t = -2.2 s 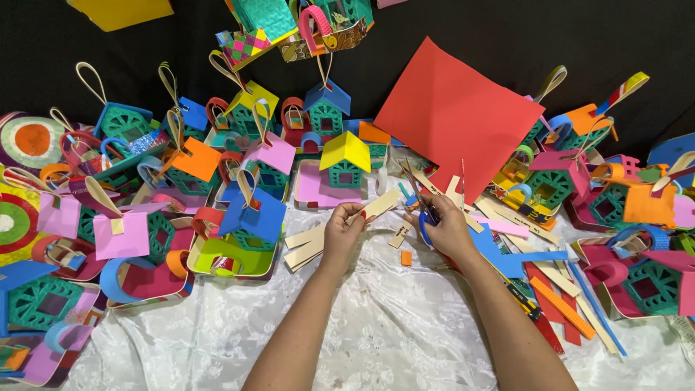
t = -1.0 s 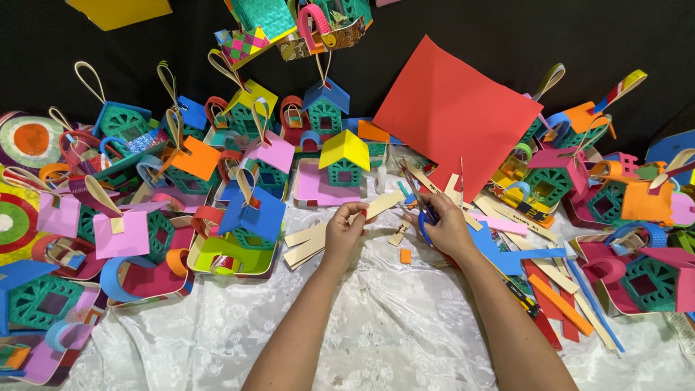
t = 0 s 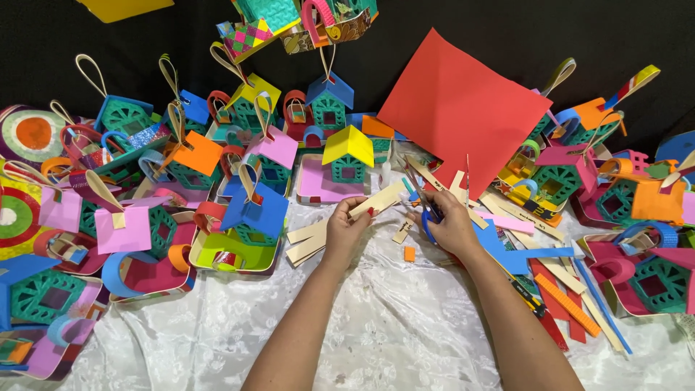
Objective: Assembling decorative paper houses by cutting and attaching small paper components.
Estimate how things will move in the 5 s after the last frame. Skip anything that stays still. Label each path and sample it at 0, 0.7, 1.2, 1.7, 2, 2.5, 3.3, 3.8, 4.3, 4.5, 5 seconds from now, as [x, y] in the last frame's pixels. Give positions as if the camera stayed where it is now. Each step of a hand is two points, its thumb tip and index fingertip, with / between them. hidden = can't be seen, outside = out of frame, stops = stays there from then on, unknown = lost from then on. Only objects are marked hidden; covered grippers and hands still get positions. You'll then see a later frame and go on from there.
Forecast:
right hand: [408, 218]/[421, 194] [409, 215]/[423, 191] [408, 214]/[422, 193] [409, 218]/[422, 195] [409, 217]/[421, 194] [409, 216]/[421, 193] [406, 220]/[417, 196] [408, 217]/[421, 192] [416, 215]/[428, 192] [427, 215]/[429, 194] [429, 224]/[429, 198]

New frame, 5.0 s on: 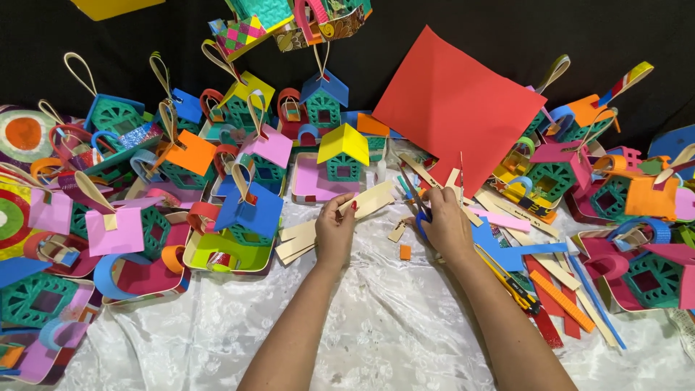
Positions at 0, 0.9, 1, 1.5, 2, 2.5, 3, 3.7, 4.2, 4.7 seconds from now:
blue-handled scissors: [420, 206] [412, 191] [412, 191] [412, 191] [412, 191] [412, 191] [412, 191] [412, 191] [412, 191] [417, 203]
small printed beige scrap: [397, 231] [390, 224] [402, 207] hidden hidden hidden hidden hidden hidden hidden
small orange square: [405, 252] [405, 252] [405, 252] [405, 252] [394, 219] [395, 230] [393, 235] [394, 226] stops
right hand: [424, 222]/[424, 197] [393, 229]/[395, 220] [403, 216]/[407, 210] [410, 218]/[412, 205] [396, 223]/[392, 210] [404, 225]/[396, 219] [392, 241]/[393, 228] [397, 227]/[395, 221] [396, 227]/[396, 218] [409, 225]/[423, 202]

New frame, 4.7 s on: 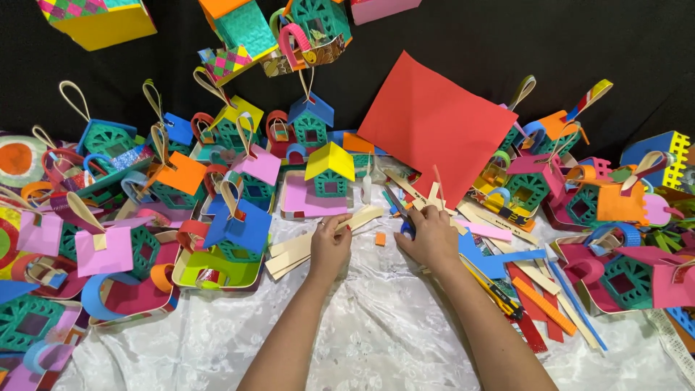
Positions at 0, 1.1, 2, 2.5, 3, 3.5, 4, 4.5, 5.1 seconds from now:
blue-handled scissors: [402, 214] [401, 227] stops
bundle of long beige strips: [325, 237] [321, 239] [321, 241] [324, 242] [329, 240] [351, 229] [368, 226] [375, 220] [388, 215]
short beige strip: hidden hidden hidden hidden hidden [288, 254] [317, 234] [344, 214] [324, 211]
left hand: [348, 230]/[352, 218] [345, 233]/[350, 220] [340, 236]/[337, 221] [346, 237]/[354, 226] [345, 238]/[357, 231] [344, 233]/[351, 229] [343, 233]/[349, 229] [332, 225]/[334, 220] [317, 224]/[318, 210]
right hand: [396, 236]/[409, 214] [402, 232]/[413, 227] [394, 232]/[407, 226] [394, 230]/[407, 226] [397, 228]/[394, 208] [402, 224]/[396, 219] [403, 225]/[394, 219] [410, 221]/[405, 216] [418, 219]/[414, 212]

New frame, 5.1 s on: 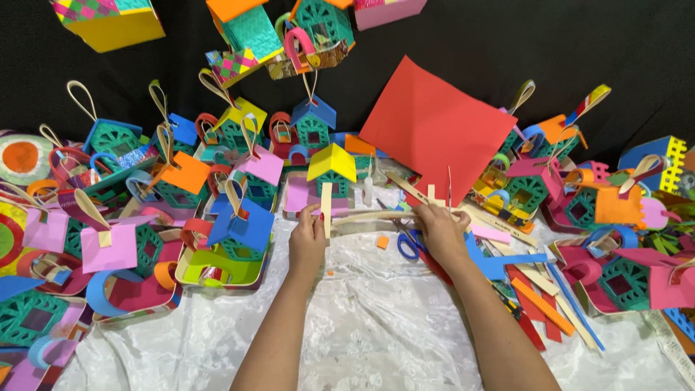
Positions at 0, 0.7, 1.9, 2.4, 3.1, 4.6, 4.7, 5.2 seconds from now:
bundle of long beige strips: [389, 215] [427, 164] [435, 207] stops
short beige strip: [326, 210] [329, 208] [351, 218] stops
left hand: [318, 222]/[319, 209] [322, 223]/[324, 207] [341, 230]/[344, 218] stops
right hand: [418, 218]/[414, 212] [446, 199]/[449, 192] [425, 216]/[423, 209] [409, 210]/[406, 200] [403, 213]/[403, 206] [405, 208]/[405, 202] stops

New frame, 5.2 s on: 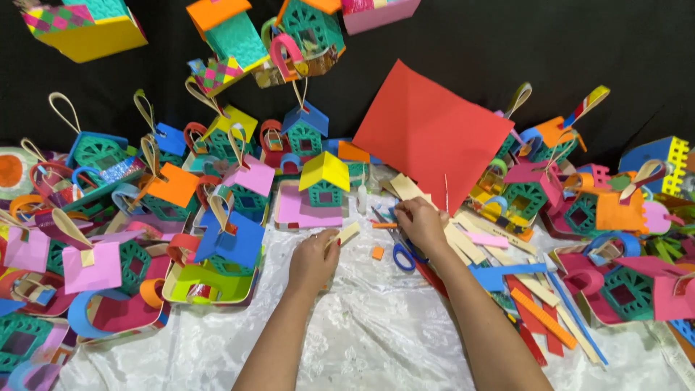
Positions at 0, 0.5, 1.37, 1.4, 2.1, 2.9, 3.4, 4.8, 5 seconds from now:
small orange square: [377, 253] [377, 253] [377, 253] [377, 253] [373, 249] [360, 251] stops
small green scrap: hidden hidden [392, 212] [392, 213] [377, 244] [367, 250] stops
left hand: [336, 245]/[338, 234] [332, 243]/[333, 234] [334, 244]/[335, 237] [334, 244]/[336, 238] [331, 242]/[331, 235] [349, 253]/[356, 249] stops
right hand: [397, 214]/[397, 208] [388, 209]/[383, 201] [391, 218]/[392, 203] [391, 223]/[390, 203] [374, 257]/[372, 243] [367, 257]/[363, 246] stops

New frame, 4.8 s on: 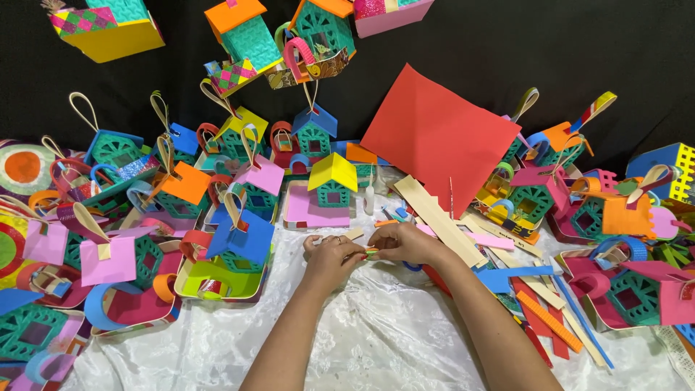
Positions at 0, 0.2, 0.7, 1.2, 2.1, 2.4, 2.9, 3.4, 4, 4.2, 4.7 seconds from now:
small orange square: [367, 254] [366, 255] [368, 252] [369, 253] [368, 253] [369, 252] [380, 226] stops
small green scrap: [371, 251] [372, 253] [375, 246] [404, 220] hidden hidden hidden [403, 213] stops
large red sheet: [439, 136] [439, 136] [439, 136] [439, 136] [439, 136] [439, 136] [439, 136] [439, 136] [438, 134] [456, 123] [454, 123]
left hand: [360, 254]/[363, 252] [359, 254]/[363, 248] [358, 254]/[362, 249] [357, 255]/[362, 250] [356, 253]/[362, 249] [355, 249]/[362, 241] [340, 246]/[337, 238] stops
right hand: [376, 259]/[369, 247] [375, 256]/[369, 247] [382, 247]/[379, 241] [409, 220]/[409, 214] [406, 226]/[399, 220] [387, 237]/[384, 226] [390, 233]/[386, 226] [433, 200]/[430, 192] [462, 192]/[482, 182] [473, 184]/[480, 177] [476, 182]/[483, 173]

